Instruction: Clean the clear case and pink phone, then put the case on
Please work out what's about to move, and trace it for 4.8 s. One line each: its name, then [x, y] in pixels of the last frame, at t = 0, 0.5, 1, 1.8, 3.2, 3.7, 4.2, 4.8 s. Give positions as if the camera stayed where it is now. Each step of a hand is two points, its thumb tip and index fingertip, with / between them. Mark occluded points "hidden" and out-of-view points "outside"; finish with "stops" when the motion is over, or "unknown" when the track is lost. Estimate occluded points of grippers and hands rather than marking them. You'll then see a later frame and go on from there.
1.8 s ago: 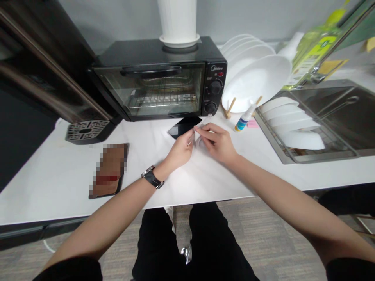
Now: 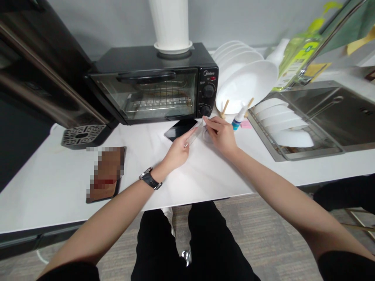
small white cleaning wipe: [204, 127] [190, 142] [206, 126] [209, 127] [196, 138] [203, 132] [192, 144] [203, 130]
left hand: [192, 144]/[199, 129] [193, 144]/[200, 130] [190, 140]/[195, 127] [191, 138]/[197, 130] [189, 139]/[197, 138] [189, 138]/[198, 131] [189, 141]/[200, 133] [190, 138]/[197, 130]
right hand: [206, 125]/[199, 119] [194, 144]/[182, 140] [209, 121]/[202, 116] [212, 127]/[205, 123] [200, 143]/[192, 136] [209, 134]/[199, 127] [197, 148]/[187, 141] [209, 131]/[200, 127]

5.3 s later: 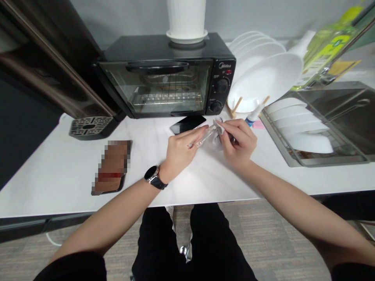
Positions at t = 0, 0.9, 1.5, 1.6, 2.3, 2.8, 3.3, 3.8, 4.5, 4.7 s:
small white cleaning wipe: [218, 129] [212, 135] [211, 134] [214, 132] [205, 140] [214, 132] [203, 142] [213, 132] [203, 142] [207, 140]
right hand: [221, 131]/[215, 121] [214, 138]/[209, 128] [213, 139]/[208, 127] [217, 135]/[212, 122] [205, 150]/[200, 139] [217, 134]/[209, 123] [205, 150]/[200, 139] [217, 133]/[211, 124] [205, 148]/[200, 138] [210, 141]/[204, 132]

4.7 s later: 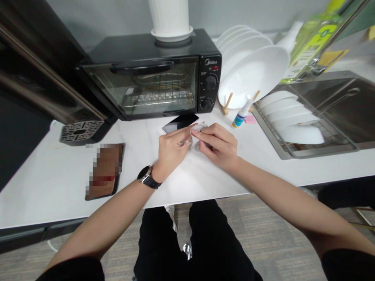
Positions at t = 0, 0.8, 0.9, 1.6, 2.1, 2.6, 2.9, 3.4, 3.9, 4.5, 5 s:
clear phone case: [191, 134] [193, 135] [193, 134] [194, 135] [193, 134] [196, 126] [196, 128] [198, 131] [200, 130] [201, 130] [200, 126]
small white cleaning wipe: [196, 138] [193, 142] [192, 142] [202, 131] [195, 141] [212, 122] [212, 123] [185, 140] [210, 123] [210, 123] [186, 137]
left hand: [190, 136]/[199, 131] [189, 138]/[201, 130] [189, 139]/[201, 130] [191, 135]/[198, 129] [189, 138]/[200, 133] [186, 134]/[190, 130] [185, 134]/[189, 134] [185, 141]/[190, 140] [188, 137]/[189, 136] stops
right hand: [200, 140]/[192, 131] [197, 147]/[188, 138] [197, 147]/[187, 138] [206, 133]/[198, 123] [200, 143]/[191, 132] [213, 118]/[209, 117] [214, 118]/[209, 114] [189, 145]/[180, 140] [211, 123]/[204, 118] [210, 123]/[202, 119] [189, 142]/[180, 138]

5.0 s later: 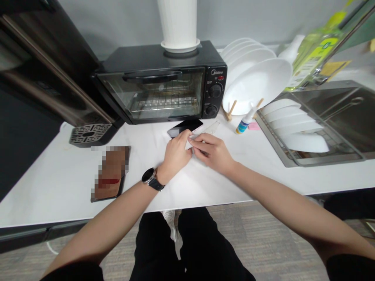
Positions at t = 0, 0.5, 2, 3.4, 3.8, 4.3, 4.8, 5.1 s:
small white cleaning wipe: [191, 142] [215, 128] [192, 143] [216, 132] [199, 150] [215, 132] [196, 152] [215, 134]
right hand: [194, 148]/[185, 143] [218, 126]/[209, 122] [197, 147]/[186, 141] [217, 127]/[209, 123] [201, 142]/[190, 138] [217, 125]/[210, 122] [195, 147]/[185, 143] [216, 126]/[208, 123]

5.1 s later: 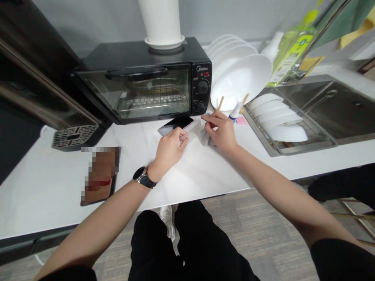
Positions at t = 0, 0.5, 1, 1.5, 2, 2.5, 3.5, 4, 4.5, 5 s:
clear phone case: [196, 133] [195, 128] [196, 132] [193, 132] [195, 149] [196, 159] stops
pink phone: [176, 125] [176, 125] [176, 125] [176, 125] [176, 125] [180, 125] [186, 138] [183, 135] [184, 137] [171, 124]
small white cleaning wipe: [205, 130] [187, 149] [205, 130] [189, 148] [202, 132] [197, 140] [193, 120] [187, 120] [186, 110] [178, 139]
left hand: [185, 139]/[185, 138] [181, 143]/[184, 140] [186, 140]/[186, 139] [181, 143]/[184, 140] [189, 152]/[186, 145] [184, 132]/[175, 119] [179, 125]/[198, 128] [175, 125]/[193, 126] [178, 126]/[193, 127] [161, 117]/[180, 116]
right hand: [205, 122]/[198, 119] [186, 143]/[176, 141] [207, 123]/[199, 120] [190, 138]/[180, 136] [201, 127]/[193, 125] [199, 135]/[191, 135] [197, 115]/[190, 112] [194, 124]/[183, 121] [195, 118]/[183, 114] [187, 142]/[173, 149]

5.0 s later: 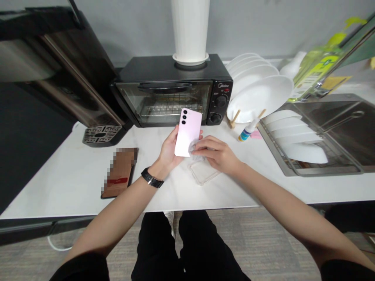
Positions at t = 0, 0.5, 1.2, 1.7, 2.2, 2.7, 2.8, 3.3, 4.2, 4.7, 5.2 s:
pink phone: [188, 133] [201, 152] [195, 141] [198, 142] [197, 144] [198, 143] [197, 140] [193, 139] [199, 152] [191, 137] [201, 151]
small white cleaning wipe: [194, 148] [208, 130] [206, 136] [190, 149] [210, 134] [190, 150] [186, 156] [204, 138] [203, 133] [201, 142] [209, 127]
left hand: [180, 125]/[197, 126] [196, 138]/[212, 142] [188, 132]/[203, 131] [191, 134]/[204, 135] [191, 133]/[207, 134] [191, 135]/[203, 136] [189, 133]/[204, 134] [185, 131]/[199, 128] [195, 138]/[208, 138] [183, 130]/[196, 126] [197, 138]/[212, 142]
right hand: [202, 152]/[189, 157] [214, 131]/[203, 128] [212, 137]/[201, 134] [193, 152]/[184, 149] [214, 134]/[203, 131] [193, 152]/[184, 149] [191, 158]/[181, 157] [209, 139]/[199, 137] [204, 138]/[195, 134] [204, 145]/[193, 145] [215, 130]/[204, 126]

